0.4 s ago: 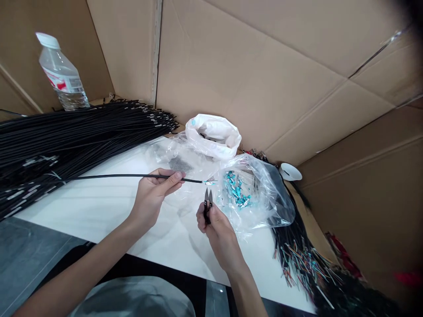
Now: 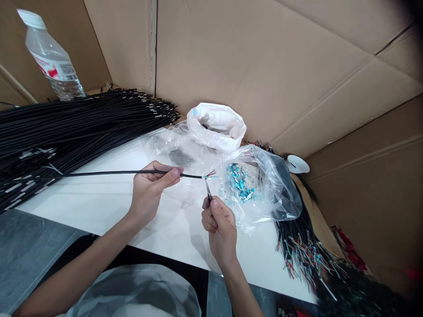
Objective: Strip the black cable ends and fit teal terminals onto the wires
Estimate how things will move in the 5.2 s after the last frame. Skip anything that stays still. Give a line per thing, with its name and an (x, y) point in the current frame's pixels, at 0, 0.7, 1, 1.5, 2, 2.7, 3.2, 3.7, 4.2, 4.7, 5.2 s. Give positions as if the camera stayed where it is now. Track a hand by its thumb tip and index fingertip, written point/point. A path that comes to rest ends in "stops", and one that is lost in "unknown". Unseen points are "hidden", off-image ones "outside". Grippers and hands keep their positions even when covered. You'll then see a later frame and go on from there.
black cable with stripped ends: (132, 172) (135, 173) (134, 173) (133, 174) (130, 175) (107, 165) (109, 167) (134, 181) (123, 177) (127, 159) (121, 167)
black thread snips: (210, 195) (210, 198) (209, 197) (209, 196) (209, 203) (201, 210) (197, 222) stops
left hand: (181, 170)/(171, 171) (182, 172)/(172, 173) (182, 171)/(172, 173) (182, 172)/(172, 175) (180, 172)/(170, 175) (171, 161)/(161, 163) (173, 166)/(163, 169) (178, 181)/(165, 183) (185, 177)/(175, 180) (187, 180)/(179, 181) (179, 171)/(168, 178)
right hand: (213, 197)/(203, 210) (213, 196)/(205, 210) (211, 196)/(204, 209) (212, 195)/(207, 211) (212, 202)/(207, 214) (201, 211)/(201, 224) (195, 222)/(195, 212) (210, 198)/(210, 200) (205, 207)/(202, 205) (208, 195)/(209, 200) (209, 204)/(211, 196)

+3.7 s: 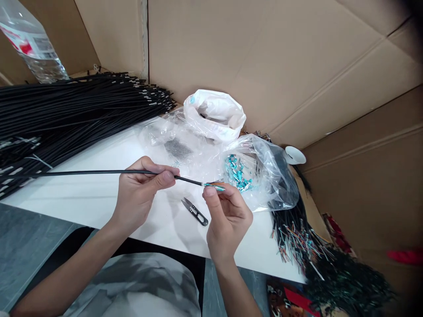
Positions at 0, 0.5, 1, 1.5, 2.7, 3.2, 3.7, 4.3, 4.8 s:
black cable with stripped ends: (126, 172) (114, 167) (117, 147) (111, 157) (112, 158) (118, 162) (120, 162) (117, 163) (116, 164)
black thread snips: (195, 211) (195, 211) (195, 211) (195, 211) (205, 210) (202, 202) (213, 201) (203, 201) (204, 200)
left hand: (174, 171)/(160, 174) (182, 168)/(171, 171) (183, 171)/(176, 172) (175, 162)/(163, 168) (179, 166)/(162, 171) (178, 169)/(163, 176) stops
right hand: (209, 189)/(208, 191) (203, 198)/(200, 196) (207, 186)/(207, 191) (207, 195)/(209, 187) (208, 209)/(195, 215) (207, 203)/(194, 215) (217, 200)/(205, 212) (207, 200)/(195, 212) (208, 198)/(196, 214)

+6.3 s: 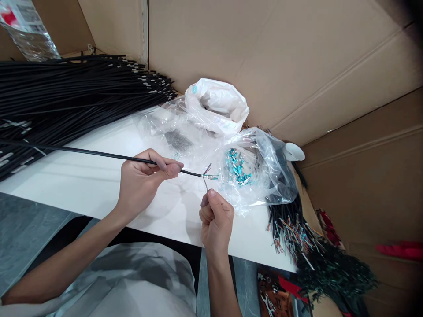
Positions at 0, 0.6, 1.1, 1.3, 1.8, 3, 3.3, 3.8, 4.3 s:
black cable with stripped ends: (111, 155) (111, 156) (108, 162) (107, 153) (105, 141) (113, 159) (120, 163) (109, 151) (107, 148)
black thread snips: (208, 191) (208, 191) (207, 190) (205, 192) (215, 199) (199, 201) stops
teal foil scrap: hidden hidden hidden hidden hidden (219, 194) (216, 192) (225, 187) hidden
left hand: (182, 166)/(166, 173) (181, 166)/(165, 175) (180, 167)/(165, 177) (179, 165)/(161, 172) (172, 155)/(153, 161) (183, 172)/(160, 180) (185, 173)/(168, 176) (176, 162)/(163, 163) (178, 162)/(164, 162)
right hand: (211, 188)/(204, 209) (212, 189)/(203, 209) (210, 189)/(207, 212) (208, 191)/(206, 213) (214, 197)/(213, 218) (209, 192)/(206, 195) (217, 189)/(212, 199) (220, 185)/(217, 187) (258, 169)/(254, 157)

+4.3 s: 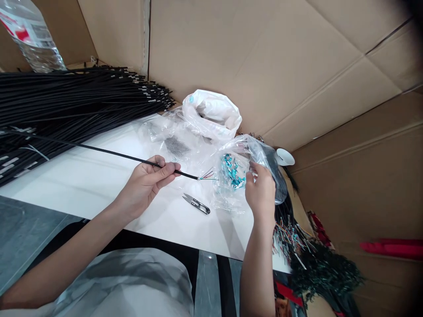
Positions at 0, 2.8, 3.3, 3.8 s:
black cable with stripped ends: hidden hidden (43, 74) outside
right hand: (250, 173)/(246, 162) (280, 232)/(282, 226) unknown

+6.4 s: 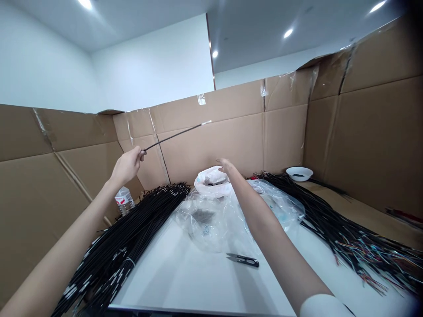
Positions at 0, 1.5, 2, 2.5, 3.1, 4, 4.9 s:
black cable with stripped ends: (141, 151) hidden (158, 159) (155, 163) (173, 196) (167, 214) (164, 218)
right hand: (211, 157)/(213, 157) (191, 204)/(199, 215) (202, 167)/(203, 168) unknown

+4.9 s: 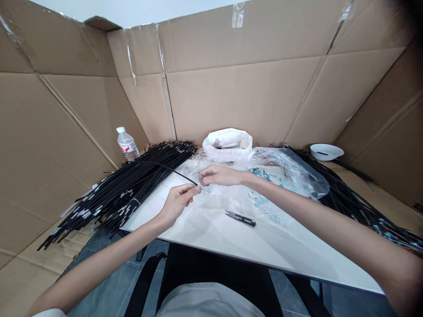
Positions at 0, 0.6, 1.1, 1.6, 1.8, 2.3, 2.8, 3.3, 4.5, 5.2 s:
left hand: (202, 189)/(199, 196) (203, 193)/(200, 199) (201, 190)/(200, 195) (199, 193)/(196, 199) (195, 192)/(193, 194) (192, 190)/(190, 192) (195, 195)/(191, 200) (193, 195)/(192, 201) (194, 185)/(193, 189) (194, 185)/(194, 189)
right hand: (202, 184)/(205, 189) (205, 190)/(208, 192) (200, 188)/(204, 192) (204, 190)/(206, 193) (202, 187)/(204, 189) (200, 189)/(205, 189) (200, 187)/(205, 188) (199, 189)/(205, 190) (206, 204)/(203, 198) (206, 202)/(206, 205)

